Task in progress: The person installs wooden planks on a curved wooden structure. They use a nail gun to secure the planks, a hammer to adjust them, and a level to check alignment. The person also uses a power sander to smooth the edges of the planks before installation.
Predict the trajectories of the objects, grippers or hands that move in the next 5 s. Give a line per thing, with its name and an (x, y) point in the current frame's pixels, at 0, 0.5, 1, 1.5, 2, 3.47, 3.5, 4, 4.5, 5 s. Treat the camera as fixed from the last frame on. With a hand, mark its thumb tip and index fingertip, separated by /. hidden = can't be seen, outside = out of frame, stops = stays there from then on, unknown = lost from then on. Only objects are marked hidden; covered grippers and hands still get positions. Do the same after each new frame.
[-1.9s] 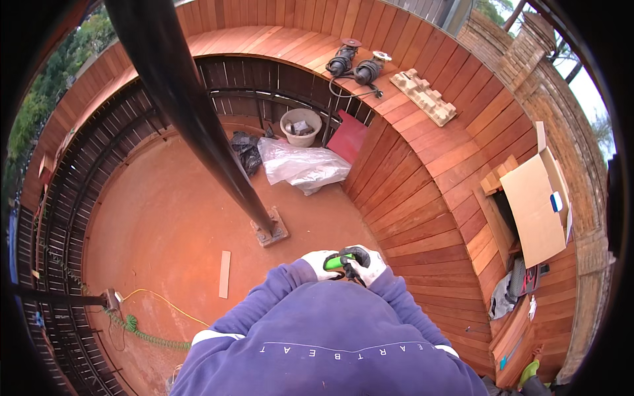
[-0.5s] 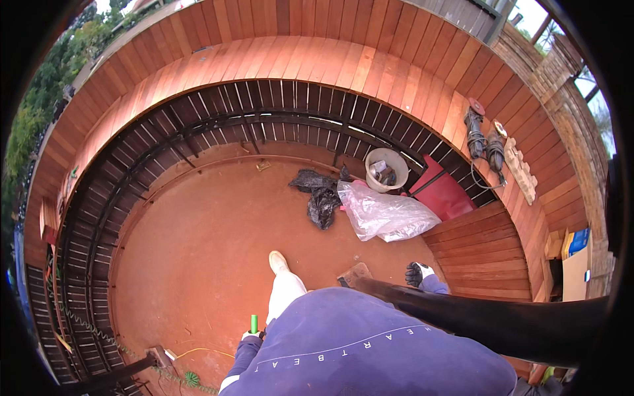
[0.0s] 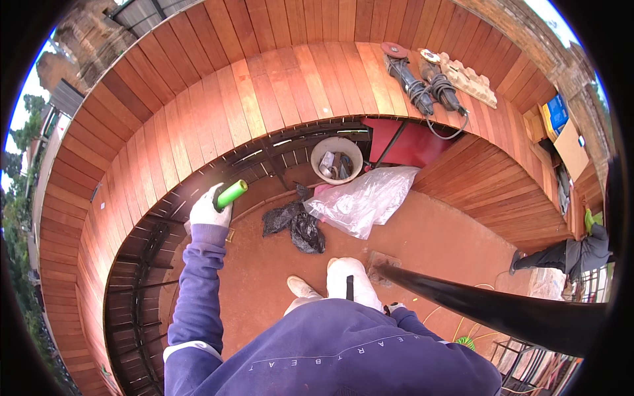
green-handled chisel: (226, 198) (275, 97) (282, 103) (284, 101) (301, 126) outside outside outside outside outside
rusty metal pipe hammer: hidden hidden hidden hidden (334, 200) (176, 392) outside outside outside outside
left hand: (229, 197)/(223, 185) (278, 100)/(277, 93) (286, 108)/(283, 95) (289, 104)/(283, 97) (310, 129)/(304, 123) outside outside outside outside outside
right hand: (382, 311)/(384, 312) (335, 181)/(338, 180) (322, 170)/(325, 168) (324, 170)/(327, 168) (313, 169)/(313, 170) (183, 394)/(182, 389) outside/(179, 394) outside outside outside

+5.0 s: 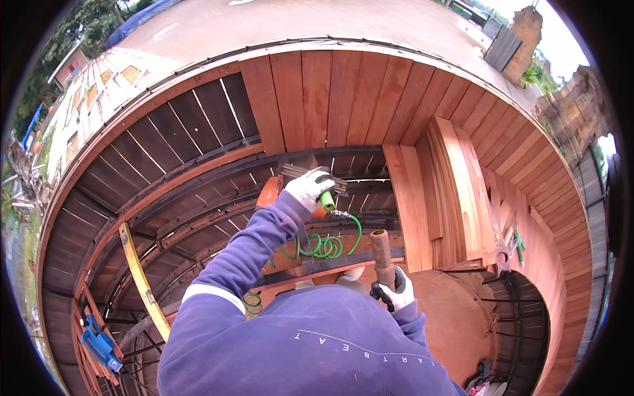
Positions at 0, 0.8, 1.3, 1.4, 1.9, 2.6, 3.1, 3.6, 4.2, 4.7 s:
green-handled chisel: (324, 194) (324, 179) (324, 173) (322, 168) (324, 174) (325, 171) (322, 180) (322, 183) (368, 227) (382, 245)
rusty metal pipe hammer: (383, 262) (382, 229) (407, 248) (345, 190) (377, 218) (346, 188) (369, 198) (384, 206) (402, 221) (413, 218)
left hand: (324, 196)/(332, 185) (323, 182)/(331, 167) (326, 179)/(328, 160) (326, 177)/(329, 159) (325, 180)/(327, 162) (328, 179)/(330, 159) (327, 184)/(328, 166) (326, 186)/(329, 171) (371, 235)/(380, 223) (331, 241)/(336, 225)
right hand: (376, 285)/(381, 272) (378, 251)/(381, 239) (362, 229)/(373, 203) (350, 214)/(359, 193) (355, 229)/(354, 211) (345, 207)/(352, 188) (362, 219)/(367, 217) (374, 231)/(376, 225) (391, 243)/(383, 243) (393, 242)/(389, 232)

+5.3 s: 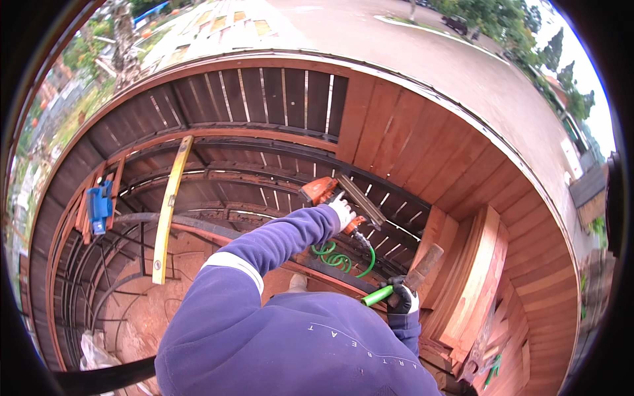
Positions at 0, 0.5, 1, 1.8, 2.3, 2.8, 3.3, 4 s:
green-handled chisel: (386, 291) (355, 263) (321, 253) (335, 266) (342, 263) (347, 216) (356, 204) (356, 202)
rusty metal pipe hammer: (422, 270) (384, 233) (345, 219) (365, 237) (374, 235) (378, 226) (380, 244) (378, 240)
orange nail gun: (339, 202) (216, 204) (181, 216) stops
green coiled air hose: (335, 259) (316, 245) (277, 215) (270, 224) (264, 220) (268, 210) stops
left hand: (344, 222)/(349, 215) (236, 222)/(240, 208) (197, 227)/(200, 216) (192, 236)/(192, 217) (260, 222)/(262, 209) (344, 221)/(346, 223) (353, 200)/(361, 212) (354, 199)/(360, 210)
right hand: (399, 288)/(398, 281) (366, 254)/(365, 249) (329, 242)/(330, 238) (346, 257)/(346, 254) (349, 256)/(352, 253) (359, 242)/(366, 236) (363, 258)/(369, 257) (362, 254)/(368, 253)

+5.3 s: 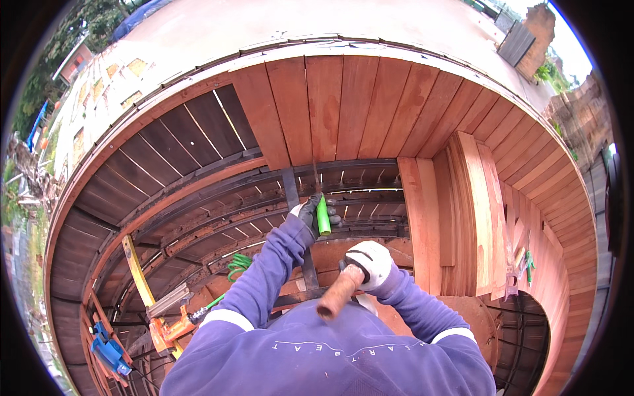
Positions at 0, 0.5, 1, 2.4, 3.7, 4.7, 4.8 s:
green-handled chisel: (321, 201) (317, 203) (318, 196) (316, 206) (337, 198) (314, 214) (312, 216)
rusty metal pipe hammer: (341, 291) (330, 272) (348, 194) (400, 176) (387, 249) (373, 235) (367, 234)
left hand: (319, 192)/(330, 202) (316, 191)/(327, 202) (326, 198)/(328, 206) (328, 214)/(326, 219) (348, 196)/(353, 205) (317, 214)/(328, 225) (310, 215)/(320, 225)
right hand: (347, 273)/(349, 257) (345, 262)/(346, 249) (341, 217)/(350, 207) (353, 189)/(368, 183) (373, 271)/(379, 260) (368, 260)/(375, 252) (365, 259)/(371, 251)

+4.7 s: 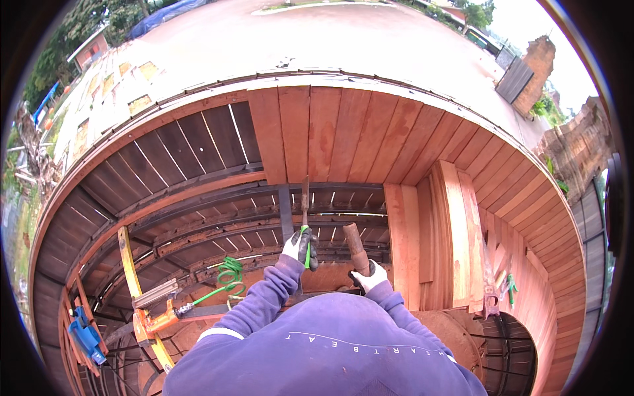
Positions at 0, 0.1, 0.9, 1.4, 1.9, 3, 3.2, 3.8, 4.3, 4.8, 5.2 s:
green-handled chisel: (304, 227) (302, 228) (254, 236) (181, 251) (132, 263) (240, 241) (268, 246) (319, 217) (323, 220) (339, 261) (355, 290)
rusty metal pipe hammer: (358, 251) (352, 250) (325, 211) (260, 205) (268, 186) (325, 243) (344, 252) (344, 252) (346, 249) (380, 270) (374, 304)
left hand: (307, 227)/(316, 238) (300, 227)/(309, 238) (260, 238)/(268, 240) (194, 252)/(198, 248) (146, 263)/(148, 253) (241, 251)/(251, 254) (268, 253)/(276, 255) (320, 219)/(325, 223) (323, 217)/(328, 223) (345, 269)/(351, 265) (355, 315)/(363, 299)
right hand: (352, 274)/(359, 268) (349, 273)/(355, 267) (335, 230)/(344, 211) (260, 229)/(273, 221) (268, 204)/(285, 197) (323, 266)/(334, 256) (340, 273)/(353, 262) (345, 273)/(354, 265) (346, 271)/(355, 261) (364, 300)/(358, 289) (367, 334)/(369, 308)

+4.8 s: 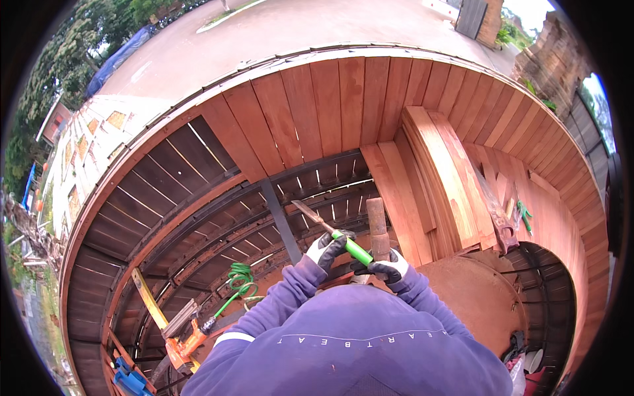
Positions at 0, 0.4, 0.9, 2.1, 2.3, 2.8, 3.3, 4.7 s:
green-handled chisel: (336, 235) (359, 258) (490, 315) (514, 354) (516, 357) (554, 339) (578, 310) hidden
rusty metal pipe hammer: (378, 232) (383, 267) (499, 312) (519, 347) (520, 350) (554, 343) (574, 320) hidden
left hand: (344, 241)/(349, 235) (368, 283)/(371, 265) (502, 314)/(505, 308) (578, 314)/(575, 311) (576, 294)/(578, 284) (556, 243)/(557, 230) unknown
right hand: (371, 265)/(363, 256) (384, 300)/(379, 272) (490, 339)/(484, 318) (505, 356)/(502, 358) (516, 351)/(513, 352) (550, 344)/(551, 344) (570, 325)/(574, 324) (584, 277)/(586, 272)

